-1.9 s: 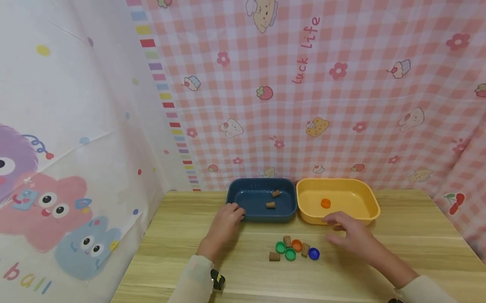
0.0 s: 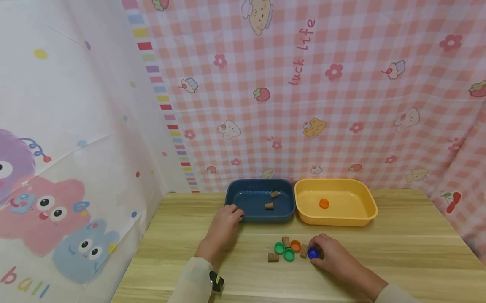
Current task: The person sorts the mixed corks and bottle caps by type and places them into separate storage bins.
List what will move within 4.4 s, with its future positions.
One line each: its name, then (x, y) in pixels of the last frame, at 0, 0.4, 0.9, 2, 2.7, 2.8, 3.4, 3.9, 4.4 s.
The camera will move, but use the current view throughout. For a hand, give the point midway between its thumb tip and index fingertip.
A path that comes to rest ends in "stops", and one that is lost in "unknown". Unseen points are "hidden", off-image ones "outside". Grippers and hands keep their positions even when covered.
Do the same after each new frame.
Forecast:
blue bottle cap: (313, 253) (313, 253) (315, 253) (323, 233) (332, 215) (332, 213) (338, 203) (339, 198) (341, 195)
right hand: (305, 251) (305, 251) (307, 250) (316, 232) (323, 214) (324, 212) (329, 203) (330, 198) (332, 194)

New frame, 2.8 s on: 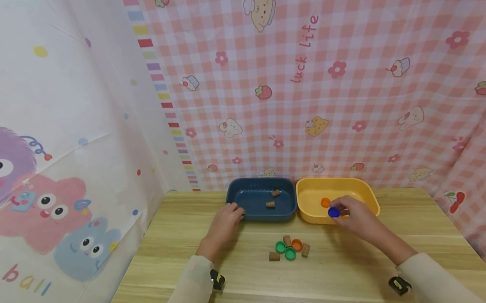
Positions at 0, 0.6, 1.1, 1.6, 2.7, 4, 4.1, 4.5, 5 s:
blue bottle cap: (334, 212) (340, 202) (341, 198) (343, 194) (339, 192) (339, 207) stops
right hand: (326, 211) (331, 202) (332, 197) (334, 194) (330, 193) (330, 192) (330, 192) (330, 195) (326, 209)

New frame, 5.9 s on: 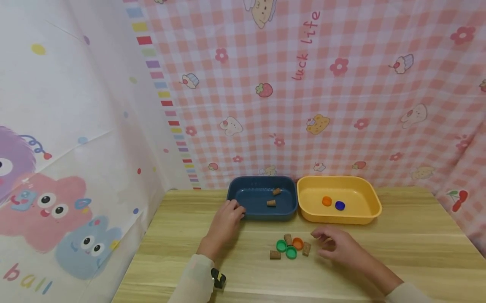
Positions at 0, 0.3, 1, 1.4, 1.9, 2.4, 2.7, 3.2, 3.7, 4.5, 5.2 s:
brown cork: (307, 249) (307, 249) (307, 249) (306, 249) (306, 248) (309, 247) (308, 245) (308, 228) (302, 211) (292, 194) (288, 190)
right hand: (309, 240) (305, 244) (301, 245) (301, 246) (302, 246) (305, 244) (305, 241) (305, 226) (299, 210) (290, 194) (285, 190)

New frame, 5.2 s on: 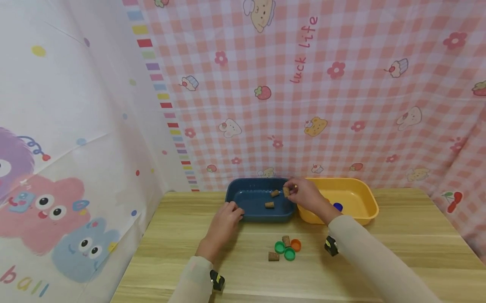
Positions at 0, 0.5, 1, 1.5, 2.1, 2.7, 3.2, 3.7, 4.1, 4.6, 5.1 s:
brown cork: (286, 192) (286, 191) (283, 191) (280, 192) (279, 202) (278, 206) stops
right hand: (283, 191) (283, 189) (280, 191) (277, 192) (275, 193) (277, 191) (282, 192) (288, 199) (291, 208) (294, 221) (294, 234)

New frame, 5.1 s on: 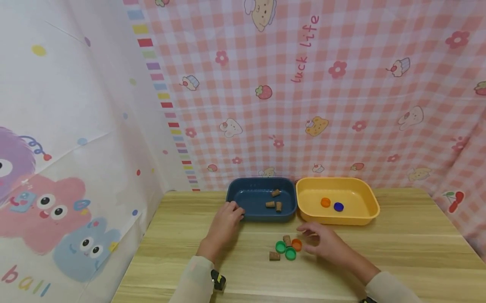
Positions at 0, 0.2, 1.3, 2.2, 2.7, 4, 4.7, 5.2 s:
orange bottle cap: (296, 245) (296, 245) (297, 245) (301, 244) (307, 239) (319, 214) (322, 201) (322, 195)
right hand: (295, 234) (294, 237) (290, 241) (294, 240) (300, 235) (312, 212) (315, 199) (315, 194)

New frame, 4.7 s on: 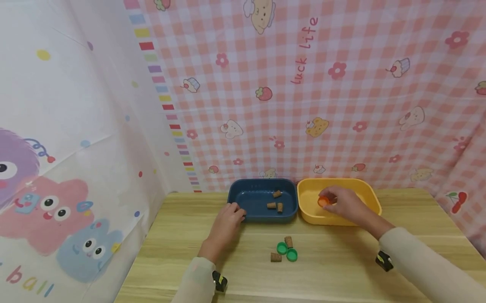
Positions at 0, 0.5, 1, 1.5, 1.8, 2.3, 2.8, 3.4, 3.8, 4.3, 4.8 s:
orange bottle cap: (323, 202) (324, 196) (322, 194) (319, 193) (320, 194) (320, 196) (316, 207) stops
right hand: (316, 200) (316, 195) (315, 193) (312, 191) (312, 192) (313, 195) (311, 195) (312, 194) (313, 196) (315, 203) (312, 215)

